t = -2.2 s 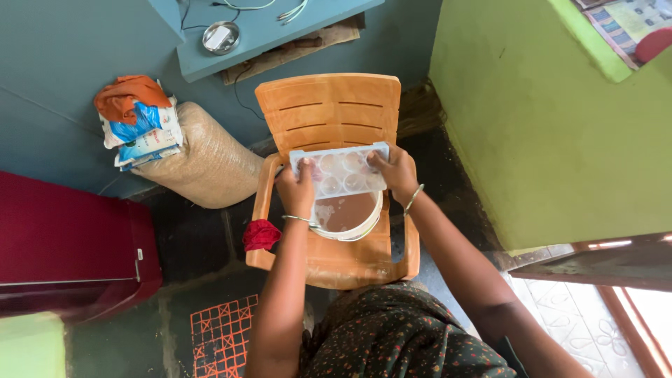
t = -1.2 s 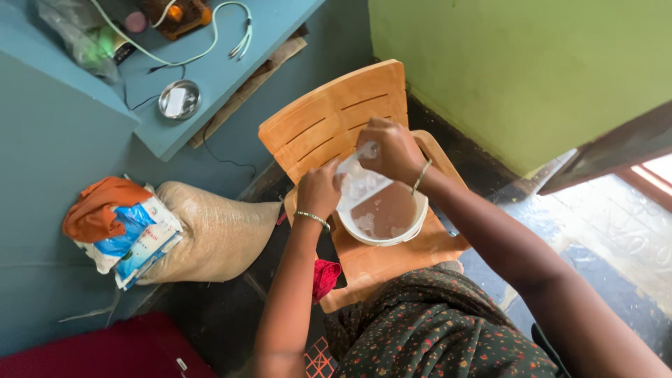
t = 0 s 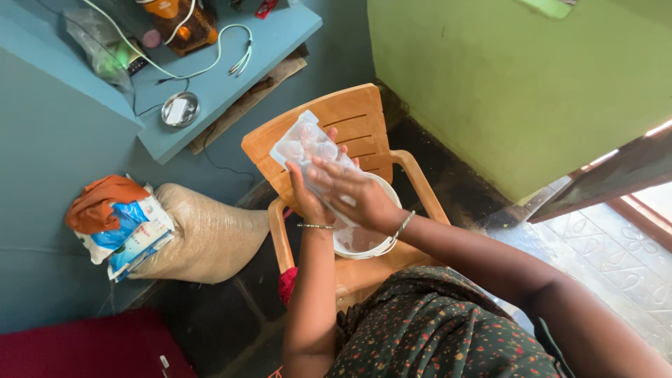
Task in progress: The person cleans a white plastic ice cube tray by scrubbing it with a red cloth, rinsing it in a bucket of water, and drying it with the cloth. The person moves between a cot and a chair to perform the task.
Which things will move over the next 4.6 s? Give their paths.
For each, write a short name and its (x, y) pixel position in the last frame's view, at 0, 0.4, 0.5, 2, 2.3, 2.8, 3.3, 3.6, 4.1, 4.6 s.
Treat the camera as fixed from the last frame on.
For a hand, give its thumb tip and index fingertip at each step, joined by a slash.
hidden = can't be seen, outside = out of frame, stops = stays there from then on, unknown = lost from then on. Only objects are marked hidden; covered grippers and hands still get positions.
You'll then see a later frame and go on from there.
translucent white plastic tray: (315, 163) (310, 166) (314, 165) (344, 204) (340, 192) (352, 168) (326, 156) (326, 157) (320, 139) (319, 174)
left hand: (282, 166)/(308, 131) (269, 178)/(301, 128) (289, 176)/(313, 132) (311, 164)/(320, 157) (300, 165)/(311, 149) (325, 157)/(303, 136) (306, 163)/(309, 159) (302, 163)/(307, 162) (341, 190)/(338, 173) (328, 181)/(338, 182)
right hand: (328, 201)/(313, 174) (335, 221)/(316, 183) (325, 190)/(312, 150) (358, 161)/(342, 152) (353, 163)/(331, 136) (364, 132)/(366, 138) (364, 175)/(358, 160) (372, 189)/(361, 154) (368, 167)/(363, 150) (363, 178)/(361, 172)

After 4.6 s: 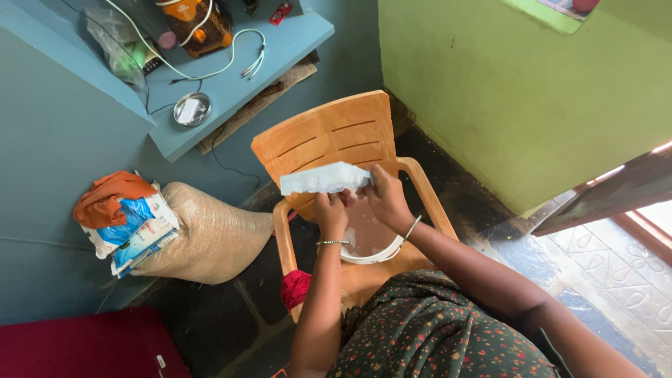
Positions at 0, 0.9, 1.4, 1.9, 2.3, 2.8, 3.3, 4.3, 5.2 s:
translucent white plastic tray: (326, 178) (310, 160) (337, 160) (350, 165) (353, 178) (349, 194) (343, 190) (349, 197) (352, 222)
left hand: (334, 186)/(343, 187) (285, 177)/(326, 145) (325, 177)/(356, 156) (342, 158)/(328, 155) (332, 156)/(339, 158) (333, 170)/(324, 166) (324, 175)/(316, 164) (331, 187)/(322, 175) (338, 213)/(328, 212)
right hand: (368, 184)/(366, 178) (351, 210)/(331, 176) (331, 166)/(335, 120) (349, 154)/(362, 130) (365, 134)/(363, 162) (350, 169)/(355, 156) (338, 165)/(341, 138) (350, 173)/(352, 158) (372, 176)/(368, 193)

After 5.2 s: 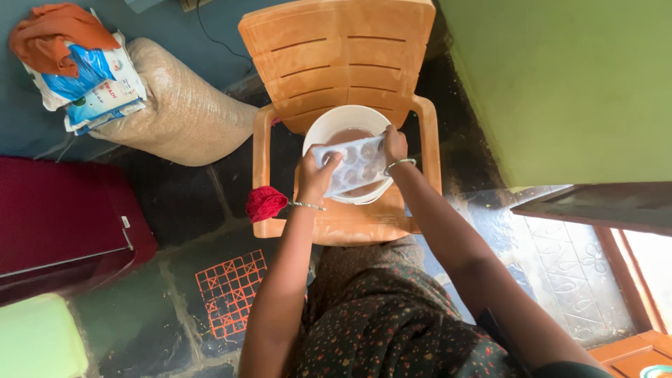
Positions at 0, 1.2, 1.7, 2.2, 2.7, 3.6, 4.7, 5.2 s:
translucent white plastic tray: (353, 165) (356, 167) (368, 171) (363, 166) (364, 174) (354, 178) (364, 173) (363, 168)
left hand: (340, 154)/(330, 148) (342, 164)/(334, 161) (351, 176)/(348, 178) (341, 162)/(349, 166) (343, 167)/(341, 169) (354, 167)/(354, 172) (335, 164)/(339, 179) (345, 168)/(350, 179)
right hand: (391, 118)/(380, 136) (383, 160)/(384, 165) (378, 159)/(384, 156) (378, 165)/(372, 156) (376, 182)/(372, 175) (366, 166)/(372, 169) (371, 161)/(377, 148) (359, 163)/(365, 144)

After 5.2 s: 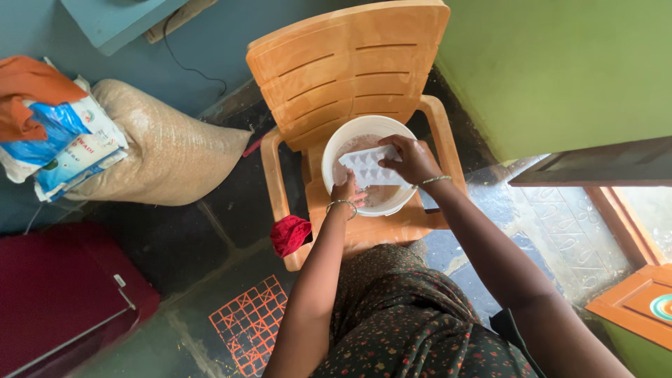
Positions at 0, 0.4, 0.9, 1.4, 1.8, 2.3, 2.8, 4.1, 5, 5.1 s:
translucent white plastic tray: (375, 167) (367, 169) (361, 175) (363, 179) (363, 177) (360, 155) (357, 151) (394, 155) (412, 146) (416, 149)
left hand: (351, 169)/(356, 179) (355, 175)/(358, 173) (355, 181)/(357, 177) (362, 177)/(357, 176) (352, 178)/(347, 172) (352, 164)/(346, 152) (349, 164)/(341, 157) (350, 171)/(338, 153) (372, 168)/(365, 152) (371, 168)/(368, 153)
right hand: (380, 165)/(382, 143) (372, 207)/(364, 197) (408, 186)/(408, 184) (412, 216)/(412, 213) (420, 217)/(419, 215) (407, 209)/(408, 206) (392, 188)/(394, 181) (397, 158)/(394, 145) (407, 157)/(409, 139) (407, 159)/(408, 142)

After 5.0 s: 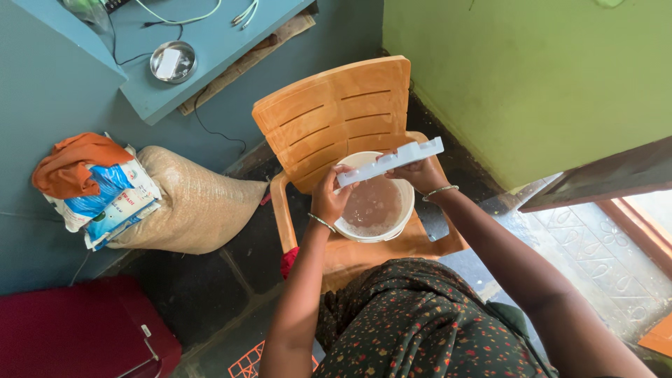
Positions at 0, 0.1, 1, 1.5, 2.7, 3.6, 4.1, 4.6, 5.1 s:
translucent white plastic tray: (390, 162) (392, 163) (330, 148) (362, 179) (393, 160) (401, 156) (397, 162) (359, 170) (262, 311)
red cloth: (289, 262) (289, 262) (289, 262) (289, 262) (289, 262) (289, 262) (289, 262) (289, 262) (295, 244)
left hand: (358, 182)/(351, 169) (356, 181)/(352, 169) (343, 186)/(338, 182) (329, 196)/(327, 192) (373, 161)/(354, 152) (406, 154)/(388, 147) (405, 161)/(385, 154) (359, 185)/(343, 185) (249, 351)/(254, 338)
right hand: (389, 172)/(389, 158) (389, 173)/(388, 160) (410, 173)/(407, 169) (404, 186)/(395, 150) (420, 158)/(423, 159) (415, 151)/(409, 158) (410, 153)/(406, 163) (402, 151)/(397, 147) (312, 255)/(302, 234)

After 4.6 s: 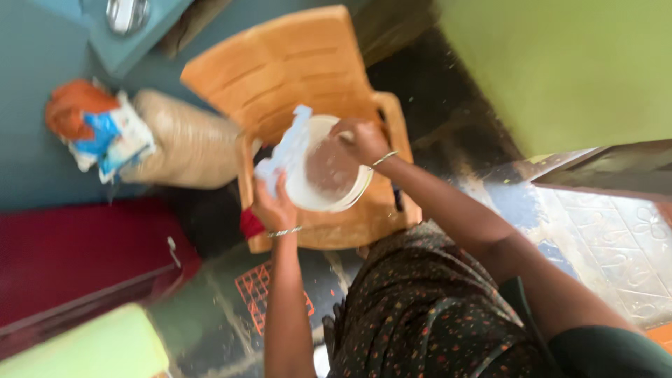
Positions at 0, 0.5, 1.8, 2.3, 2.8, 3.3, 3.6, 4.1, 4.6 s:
translucent white plastic tray: (286, 155) (224, 262) (273, 187) (263, 168) (276, 182) (249, 182) (272, 157) (259, 101) (281, 170)
red cloth: (251, 223) (259, 206) (279, 136) (298, 144) (283, 85) (315, 104) (308, 171) (306, 108) (304, 177)
left hand: (282, 172)/(269, 170) (209, 293)/(216, 282) (255, 184)/(272, 170) (257, 185)/(273, 174) (249, 217)/(263, 185) (202, 235)/(229, 187) (260, 205)/(266, 183) (282, 164)/(291, 153) (279, 186)/(286, 178)
right hand: (337, 136)/(331, 131) (278, 216)/(270, 195) (282, 156)/(275, 133) (297, 179)/(286, 148) (273, 103)/(266, 84) (309, 61)/(283, 50) (299, 104)/(277, 108) (292, 139)/(277, 103) (321, 192)/(297, 174)

